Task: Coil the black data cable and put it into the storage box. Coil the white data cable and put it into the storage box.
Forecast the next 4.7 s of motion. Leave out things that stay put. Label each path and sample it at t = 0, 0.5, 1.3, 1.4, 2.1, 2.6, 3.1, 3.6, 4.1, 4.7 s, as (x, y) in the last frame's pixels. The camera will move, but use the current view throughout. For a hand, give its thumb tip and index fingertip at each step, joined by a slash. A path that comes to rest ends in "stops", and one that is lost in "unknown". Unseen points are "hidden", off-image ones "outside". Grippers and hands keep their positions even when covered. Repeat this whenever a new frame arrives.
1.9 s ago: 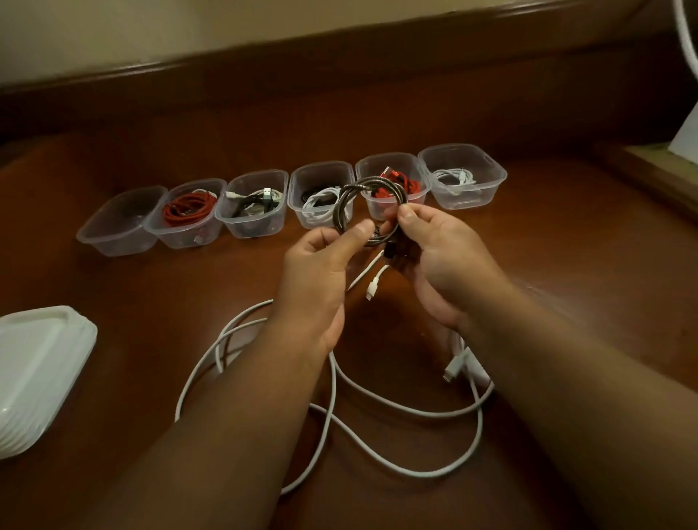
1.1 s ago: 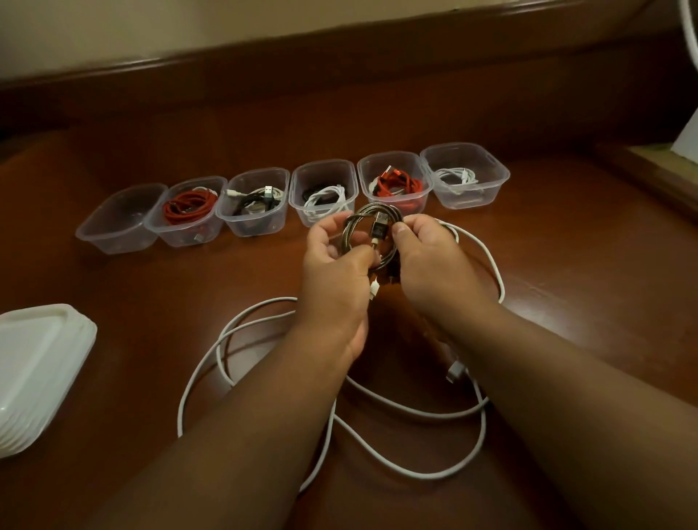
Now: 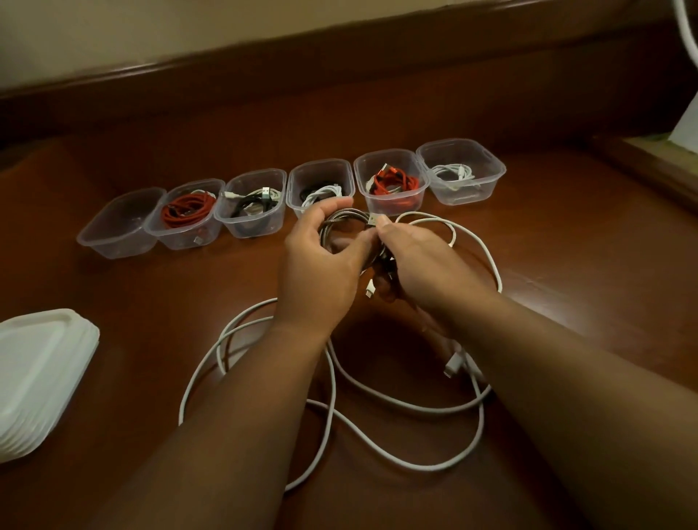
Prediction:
black braided data cable: (353, 235) (368, 251) (453, 202) (478, 177) (460, 165) (467, 173) stops
long white data cable: (409, 434) (409, 434) (409, 434) (409, 434) (409, 434) (445, 420) outside outside (568, 527) outside
white data cable: (226, 338) (226, 338) (226, 338) (226, 338) (226, 338) (388, 252) (355, 315) hidden (235, 275) hidden
left hand: (371, 226)/(353, 197) (375, 251)/(370, 218) (417, 192)/(417, 183) (428, 197)/(428, 191) (456, 196)/(458, 167) (376, 279)/(367, 277) (336, 288)/(337, 249) (240, 134)/(268, 103) (205, 203)/(228, 196) (409, 363)/(391, 331)
right hand: (376, 214)/(358, 248) (370, 238)/(361, 249) (465, 172)/(455, 189) (495, 142)/(487, 158) (464, 164)/(468, 153) (434, 259)/(448, 256) (510, 246)/(500, 224) (544, 213)/(525, 204) (568, 236)/(558, 247) (573, 309)/(568, 296)

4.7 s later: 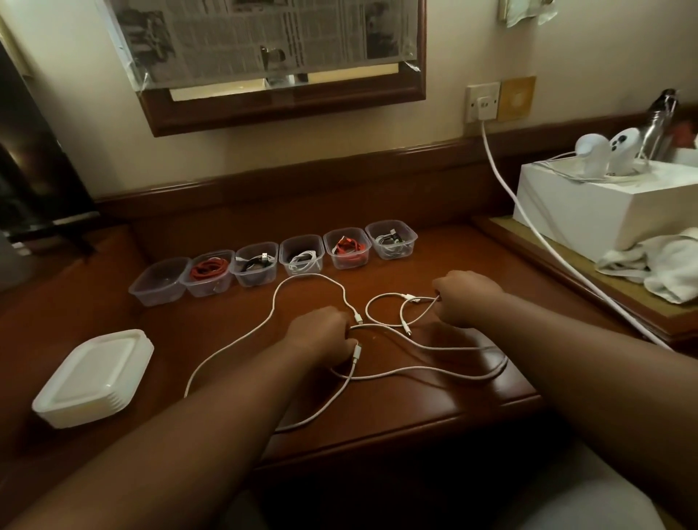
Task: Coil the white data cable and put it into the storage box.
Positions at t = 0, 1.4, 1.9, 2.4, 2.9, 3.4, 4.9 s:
long white data cable: (428, 348) (489, 401) (421, 377) (448, 459) (463, 423) (392, 477) (292, 478)
left hand: (357, 340)/(348, 327) (404, 330)/(400, 350) (340, 268)/(361, 283) (346, 244)/(350, 264) (376, 244)/(375, 246) (362, 240)/(362, 277) (341, 339)/(333, 344)
right hand: (439, 302)/(439, 297) (426, 335)/(436, 341) (417, 370)/(438, 377) (394, 312)/(377, 314) (392, 230)/(370, 250) (360, 256)/(358, 299) (328, 303)/(345, 336)

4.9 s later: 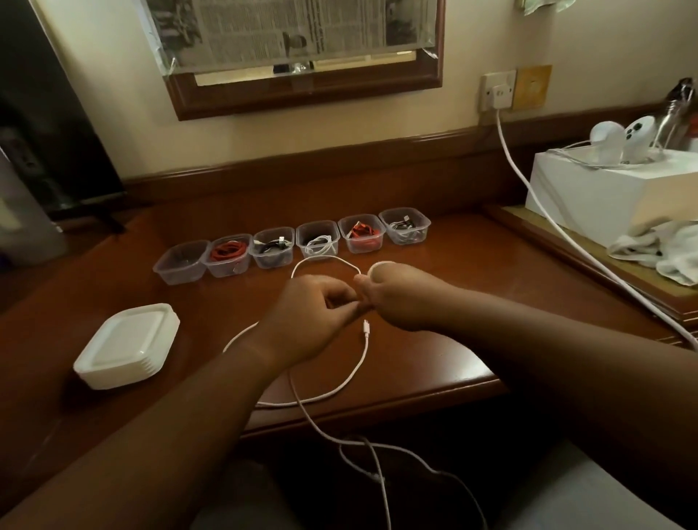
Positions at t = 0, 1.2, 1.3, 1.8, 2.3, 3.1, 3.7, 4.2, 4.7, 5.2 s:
long white data cable: (327, 421) (297, 398) (327, 405) (312, 395) (355, 301) (341, 288) (337, 284) (344, 278) (421, 225) (404, 226)
left hand: (367, 305)/(359, 310) (346, 282)/(346, 327) (366, 299)/(372, 332) (363, 318)/(362, 336) (371, 291)/(370, 327) (301, 259)/(327, 284) (316, 263)/(305, 253) (292, 238)/(317, 248) (395, 292)/(409, 312) (371, 265)/(375, 267)
right hand: (354, 273)/(371, 303) (374, 211)/(381, 229) (393, 182)/(383, 197) (355, 298)/(405, 321) (386, 191)/(359, 196) (362, 301)/(400, 306) (375, 297)/(412, 317) (366, 292)/(399, 318) (429, 171)/(421, 191) (367, 244)/(396, 269)

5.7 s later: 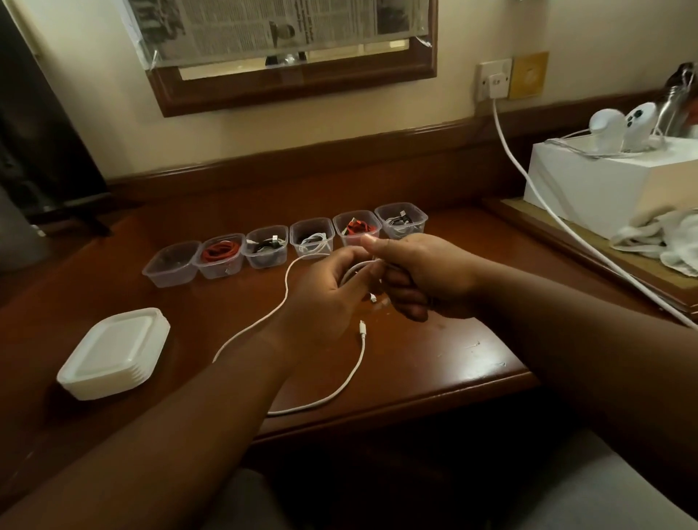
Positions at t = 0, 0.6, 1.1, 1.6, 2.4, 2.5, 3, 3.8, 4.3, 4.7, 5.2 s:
long white data cable: (360, 268) (360, 261) (353, 259) (363, 258) (373, 240) (372, 240) (369, 246) (373, 239) (362, 244) stops
left hand: (378, 263)/(385, 253) (351, 224)/(362, 240) (344, 235)/(354, 246) (354, 237)/(359, 252) (360, 254)/(374, 246) (367, 255)/(377, 248) (364, 256)/(366, 242) (353, 247)/(363, 246) (353, 249)/(357, 242) (360, 251)/(348, 233) (363, 248)/(348, 230)
right hand: (364, 239)/(399, 287) (357, 223)/(345, 245) (351, 235)/(348, 251) (367, 231)/(367, 249) (385, 215)/(368, 231) (383, 214)/(369, 234) (377, 221)/(369, 240) (390, 215)/(381, 232) (371, 235)/(370, 247) (370, 237)/(367, 250) (373, 241)/(365, 245)

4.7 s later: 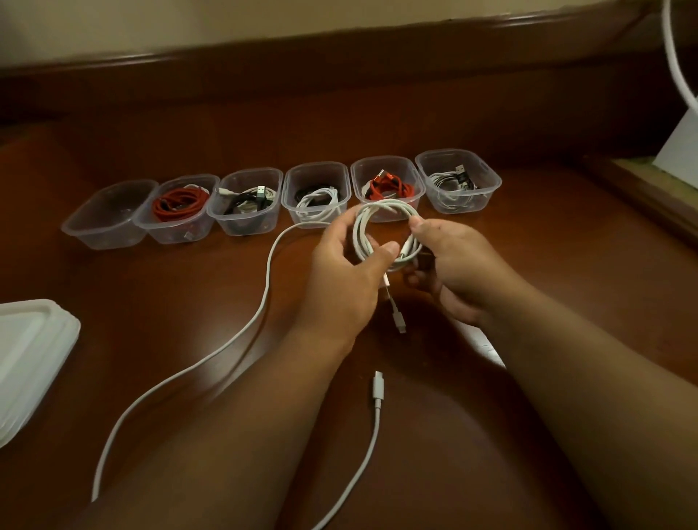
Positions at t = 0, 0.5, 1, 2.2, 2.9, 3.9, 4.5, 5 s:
long white data cable: (387, 234) (390, 235) (249, 231) (133, 203) (83, 230) stops
white data cable: (215, 353) (215, 353) (215, 353) (233, 311) (145, 351) hidden hidden hidden
left hand: (389, 245)/(372, 208) (396, 243)/(372, 205) (227, 226)/(224, 203) (107, 201)/(105, 201) (214, 273)/(212, 283) unknown
right hand: (409, 218)/(402, 242) (415, 227)/(399, 232) (290, 217)/(279, 225) (225, 292)/(224, 276) (251, 293)/(231, 280) (608, 84)/(503, 286) unknown

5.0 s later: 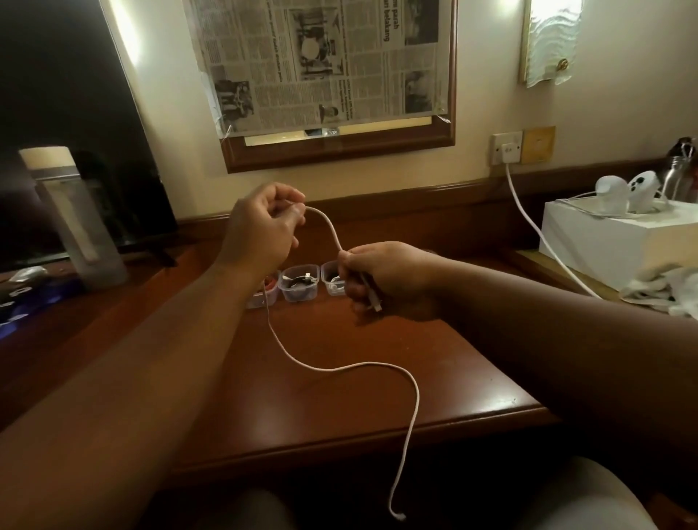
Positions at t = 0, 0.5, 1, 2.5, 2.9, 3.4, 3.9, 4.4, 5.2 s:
white data cable: (289, 350) (341, 363) (331, 355) (377, 258) (284, 386) (377, 262) (355, 299) (369, 291) (375, 287)
left hand: (298, 200)/(303, 196) (365, 263)/(380, 280) (367, 229)/(367, 238) (365, 291)/(377, 295) (350, 325)/(357, 326) (366, 295)/(374, 309) (365, 306)/(361, 285) (381, 293)/(370, 302) (360, 272)/(361, 296)
right hand: (340, 253)/(340, 280) (357, 171)/(345, 188) (368, 207)/(403, 237) (399, 201)/(360, 216) (333, 293)/(352, 341) (400, 223)/(362, 240) (350, 267)/(358, 316) (373, 269)/(371, 305) (378, 280)/(375, 292)

